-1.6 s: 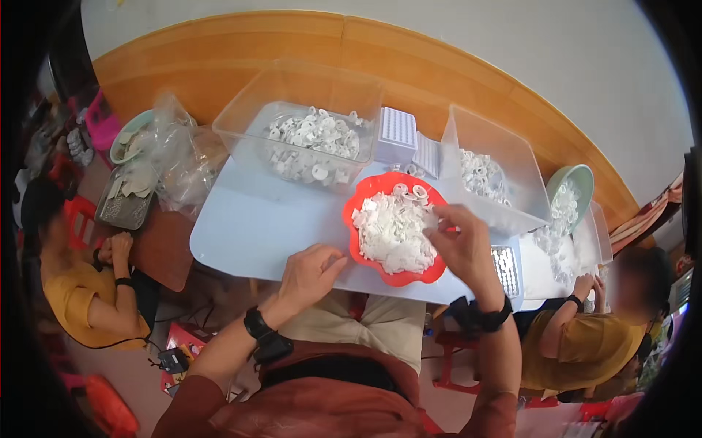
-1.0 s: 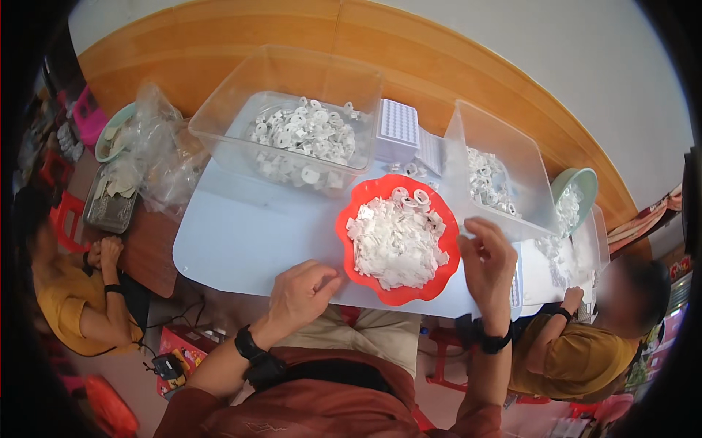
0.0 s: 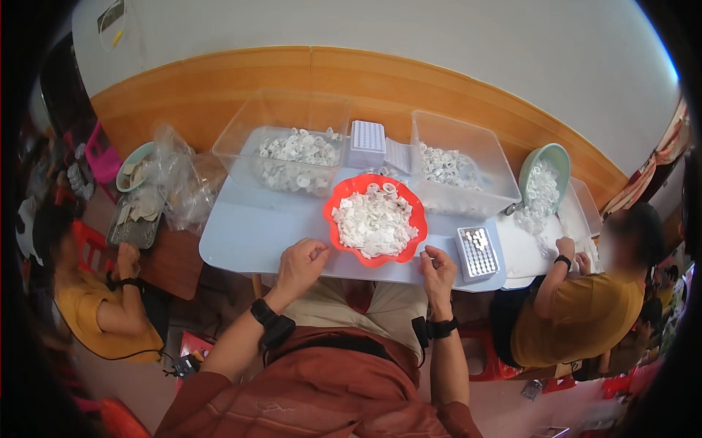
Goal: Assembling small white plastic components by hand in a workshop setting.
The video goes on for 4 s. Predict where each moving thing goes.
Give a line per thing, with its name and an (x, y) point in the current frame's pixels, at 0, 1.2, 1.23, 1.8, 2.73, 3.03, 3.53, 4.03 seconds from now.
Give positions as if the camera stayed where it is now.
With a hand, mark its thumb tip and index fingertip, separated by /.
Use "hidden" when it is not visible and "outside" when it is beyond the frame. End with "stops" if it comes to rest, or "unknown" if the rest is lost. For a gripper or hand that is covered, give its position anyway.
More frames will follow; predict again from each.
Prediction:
left hand: (327, 253)/(323, 250) (325, 250)/(320, 249) (326, 250)/(321, 250) (341, 273)/(344, 281) (371, 283)/(387, 298) (376, 286)/(392, 302) (397, 289)/(401, 289) (395, 240)/(393, 237)
right hand: (424, 254)/(425, 248) (422, 255)/(422, 250) (422, 255)/(422, 250) (421, 258)/(422, 251) (372, 325)/(367, 306) (373, 328)/(371, 312) (428, 281)/(429, 277) (428, 266)/(425, 263)

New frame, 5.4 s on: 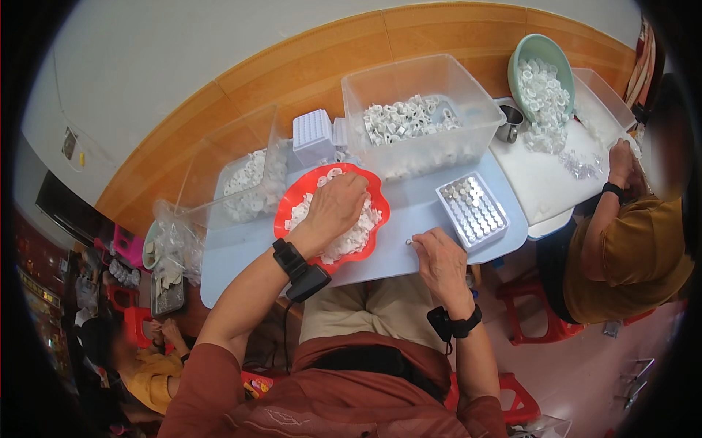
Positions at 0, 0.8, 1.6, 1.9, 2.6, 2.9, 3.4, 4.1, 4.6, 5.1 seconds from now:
round white plastic LED housing: hidden hidden (311, 232) (316, 247) (322, 269) (322, 272) (329, 283) (341, 289) (344, 290) (349, 292)
small silver button battery: hidden hidden hidden (404, 259) (356, 275) (351, 278) (350, 283) (350, 288) (350, 292) (351, 294)
left hand: (364, 196)/(363, 187) (346, 194)/(350, 182) (298, 230)/(307, 219) (299, 245)/(311, 237) (301, 264)/(319, 261) (301, 267)/(320, 264) (311, 278)/(327, 277) (326, 286)/(338, 283) (331, 291)/(339, 286) (338, 299)/(342, 289)
right hand: (418, 245)/(418, 241) (419, 243)/(421, 240) (430, 242)/(429, 235) (405, 259)/(404, 251) (361, 280)/(357, 270) (357, 284)/(351, 273) (356, 290)/(352, 280) (356, 296)/(356, 287) stops

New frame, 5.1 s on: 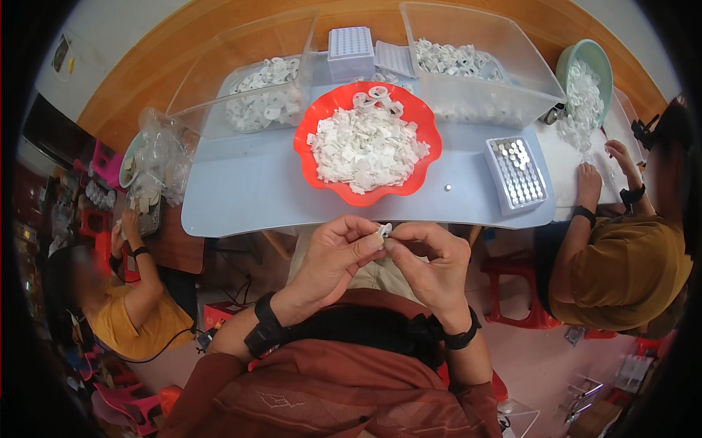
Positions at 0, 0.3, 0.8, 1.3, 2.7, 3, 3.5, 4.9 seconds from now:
round white plastic LED housing: (384, 232) (386, 237) (392, 254) (393, 256) (394, 246) (394, 246) (395, 246) (399, 252)
small silver button battery: (448, 187) (448, 187) (448, 187) (447, 187) (404, 246) (402, 245) (400, 248) hidden
left hand: (370, 239)/(374, 228) (378, 245)/(381, 234) (378, 252)/(387, 246) (378, 253)/(386, 248) (379, 243)/(386, 239) (379, 244)/(386, 239) (380, 248)/(385, 240) (390, 263)/(395, 247)
right hand: (394, 244)/(395, 234) (394, 246)/(397, 237) (398, 255)/(404, 246) (454, 195)/(454, 187) (407, 255)/(408, 244) (407, 255)/(406, 243) (404, 259)/(407, 251) (403, 263)/(411, 254)

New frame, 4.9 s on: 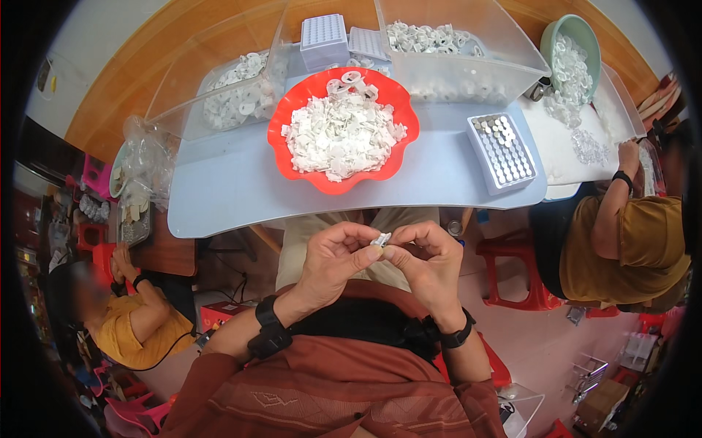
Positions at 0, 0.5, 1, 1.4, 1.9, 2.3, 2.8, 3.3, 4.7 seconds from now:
round white plastic LED housing: (381, 240) (385, 245) (385, 250) (386, 252) (386, 254) (387, 261) (397, 264) (377, 249) (338, 227)
left hand: (373, 252)/(377, 235) (375, 255)/(380, 240) (374, 260)/(381, 245) (381, 264)/(383, 245) (385, 269)/(370, 242) (387, 277)/(369, 245) (397, 278)/(389, 254) (369, 257)/(380, 237) (320, 229)/(347, 216)
right hand: (386, 251)/(393, 242) (387, 250)/(394, 238) (386, 259)/(390, 243) (392, 265)/(396, 243) (395, 265)/(399, 245) (399, 270)/(406, 253) (407, 273)/(413, 261) (416, 248)/(416, 237) (393, 152)/(394, 149)

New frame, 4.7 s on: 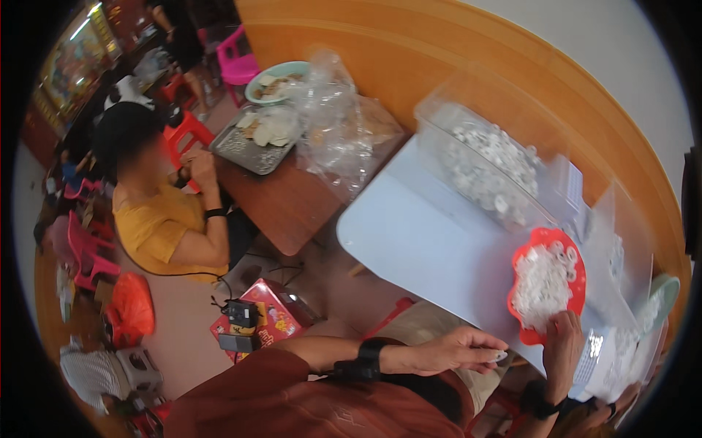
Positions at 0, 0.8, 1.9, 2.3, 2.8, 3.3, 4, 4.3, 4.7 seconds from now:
round white plastic LED housing: (499, 356) (496, 354) (498, 356) (508, 353) (511, 350) (511, 356) (512, 362) stops
thin white plastic tab: hidden hidden (565, 327) (557, 337) (531, 354) (522, 356) (517, 361) stops
left hand: (492, 353)/(504, 349) (490, 354)/(499, 352) (491, 355)/(502, 349) (502, 350)/(513, 343) (506, 343)/(516, 339) (506, 349)/(515, 346) (504, 358)/(513, 353) stops
right hand: (553, 325)/(555, 324) (562, 321)/(564, 313) (561, 332)/(567, 321) (552, 343)/(563, 331) (532, 359)/(538, 352) (518, 364)/(524, 354) (516, 368)/(521, 360) (514, 370)/(520, 362) (515, 370)/(520, 366)

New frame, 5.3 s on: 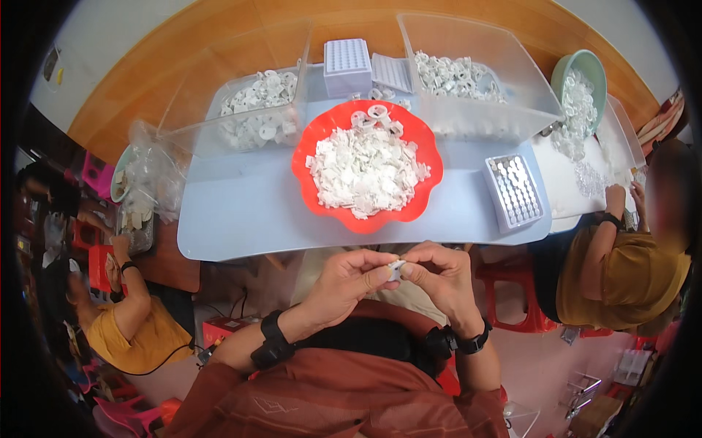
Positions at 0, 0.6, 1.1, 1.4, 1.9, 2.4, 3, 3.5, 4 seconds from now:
round white plastic LED housing: (396, 269) (296, 116) hidden hidden hidden hidden hidden hidden hidden
left hand: (383, 271)/(396, 260) (297, 135)/(290, 114) (275, 101)/(273, 85) (324, 163)/(324, 146) (376, 128)/(378, 115) (379, 122)/(377, 118) (383, 127)/(381, 120) (381, 128)/(378, 123) (409, 140)/(402, 129)
right hand: (402, 270)/(400, 260) (415, 273)/(412, 262) (426, 271)/(424, 263) (430, 258)/(428, 250) (427, 261)/(427, 254) (425, 268)/(424, 261) (423, 272)/(422, 266) (427, 274)/(425, 267) (429, 276)/(428, 270)

